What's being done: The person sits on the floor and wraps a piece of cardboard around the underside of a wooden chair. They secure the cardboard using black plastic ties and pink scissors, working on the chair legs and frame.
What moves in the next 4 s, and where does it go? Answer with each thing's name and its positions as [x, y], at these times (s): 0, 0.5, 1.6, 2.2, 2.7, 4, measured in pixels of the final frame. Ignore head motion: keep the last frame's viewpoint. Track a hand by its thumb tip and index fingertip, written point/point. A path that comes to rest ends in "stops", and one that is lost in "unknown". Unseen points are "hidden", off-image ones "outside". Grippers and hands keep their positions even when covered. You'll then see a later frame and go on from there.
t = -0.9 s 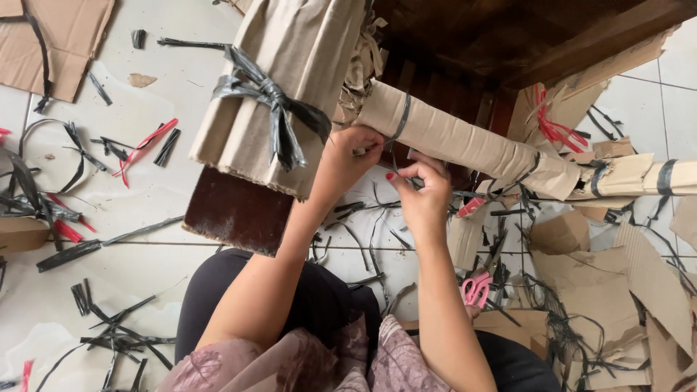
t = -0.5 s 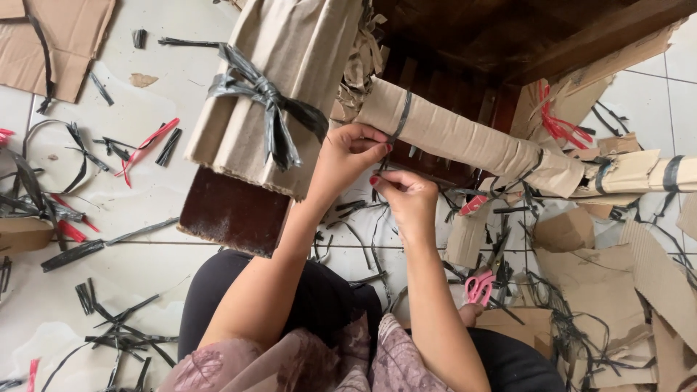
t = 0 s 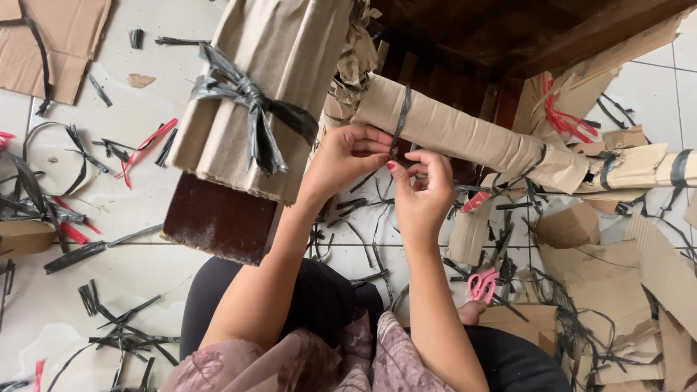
left hand: [385, 161]/[391, 140] [382, 158]/[393, 142] [387, 146]/[383, 139] [386, 152]/[379, 137] [382, 154]/[395, 151] [365, 135]/[371, 130]
right hand: [393, 161]/[408, 156] [389, 163]/[404, 145] [391, 156]/[389, 157] [387, 167]/[396, 149] [383, 161]/[389, 158] [399, 117]/[406, 94]

